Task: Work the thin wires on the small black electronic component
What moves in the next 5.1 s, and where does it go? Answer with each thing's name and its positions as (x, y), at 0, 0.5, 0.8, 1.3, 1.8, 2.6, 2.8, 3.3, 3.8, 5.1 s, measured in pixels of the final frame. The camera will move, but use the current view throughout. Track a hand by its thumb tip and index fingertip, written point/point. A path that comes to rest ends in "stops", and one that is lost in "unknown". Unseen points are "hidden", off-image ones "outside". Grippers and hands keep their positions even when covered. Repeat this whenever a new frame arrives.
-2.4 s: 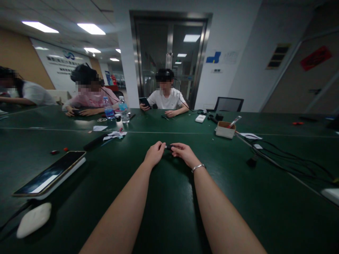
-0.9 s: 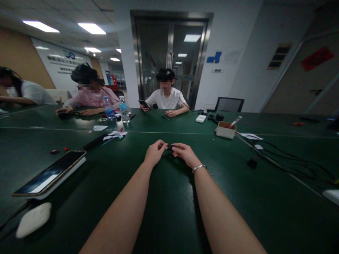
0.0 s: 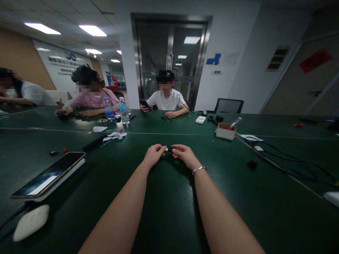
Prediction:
left hand: (166, 147)/(165, 152) (166, 145)/(164, 155) (165, 144)/(163, 155) (165, 146)/(165, 150) (165, 148)/(166, 145) (165, 145)/(164, 153) (165, 145)/(164, 154) (164, 144)/(164, 155) (166, 145)/(165, 154) (165, 148)/(165, 145)

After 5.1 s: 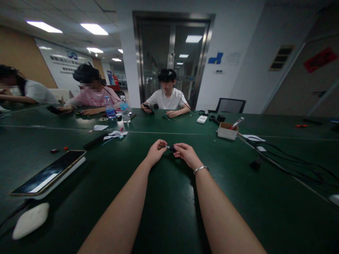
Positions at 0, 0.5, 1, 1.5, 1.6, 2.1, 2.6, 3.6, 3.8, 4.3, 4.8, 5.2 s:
left hand: (166, 148)/(166, 145) (166, 145)/(167, 146) (166, 147)/(166, 144) (167, 146)/(167, 145) (167, 147)/(167, 145) (166, 146)/(166, 143) (167, 146)/(167, 145) (167, 145)/(167, 145) (167, 144)/(165, 150) (164, 143)/(162, 155) (165, 143)/(162, 155) (167, 145)/(165, 151)

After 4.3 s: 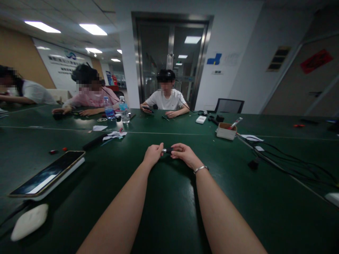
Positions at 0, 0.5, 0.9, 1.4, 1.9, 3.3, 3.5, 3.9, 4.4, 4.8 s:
left hand: (164, 143)/(162, 155) (165, 143)/(162, 155) (167, 145)/(165, 152) (167, 146)/(167, 148) (166, 144)/(165, 154) (169, 150)/(169, 147) (168, 148)/(168, 147) (165, 144)/(165, 154) (166, 145)/(167, 140) (166, 146)/(166, 148)
right hand: (171, 153)/(172, 147) (171, 152)/(172, 147) (172, 149)/(174, 147) (173, 148)/(174, 146) (172, 151)/(172, 147) (174, 146)/(175, 146) (174, 146)/(175, 146) (171, 153)/(171, 147) (174, 148)/(175, 146) (173, 150)/(174, 147)

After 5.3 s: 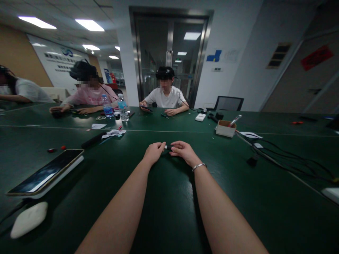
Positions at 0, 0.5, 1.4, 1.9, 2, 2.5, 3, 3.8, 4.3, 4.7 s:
left hand: (165, 142)/(164, 151) (164, 139)/(163, 152) (167, 143)/(165, 146) (164, 141)/(162, 153) (164, 140)/(162, 153) (165, 139)/(164, 152) (165, 142)/(165, 140) (167, 142)/(165, 150) (165, 140)/(163, 154) (168, 143)/(168, 141)

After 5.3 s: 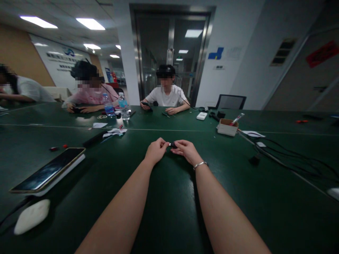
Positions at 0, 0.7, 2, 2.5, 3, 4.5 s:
right hand: (174, 143)/(175, 143) (173, 146)/(174, 143) (173, 141)/(175, 143) (171, 147)/(173, 142) (171, 151)/(171, 143) (168, 151)/(171, 149)

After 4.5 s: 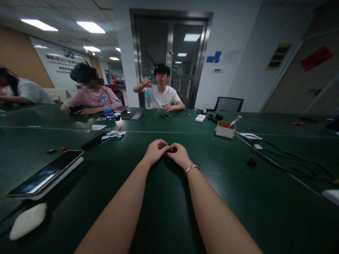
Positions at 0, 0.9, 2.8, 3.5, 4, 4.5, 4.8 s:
small black electronic component with thin wires: (168, 149) (166, 152) hidden (95, 159) stops
small black electronic component with thin wires: (251, 163) (251, 163) hidden (194, 150) (174, 151) stops
left hand: (169, 147)/(167, 145) (163, 141)/(160, 153) unknown
right hand: (167, 153)/(169, 151) (165, 154)/(166, 152) (237, 153)/(250, 148) (186, 151)/(187, 149) (168, 154)/(169, 151) (173, 152)/(171, 149) (174, 150)/(173, 147)

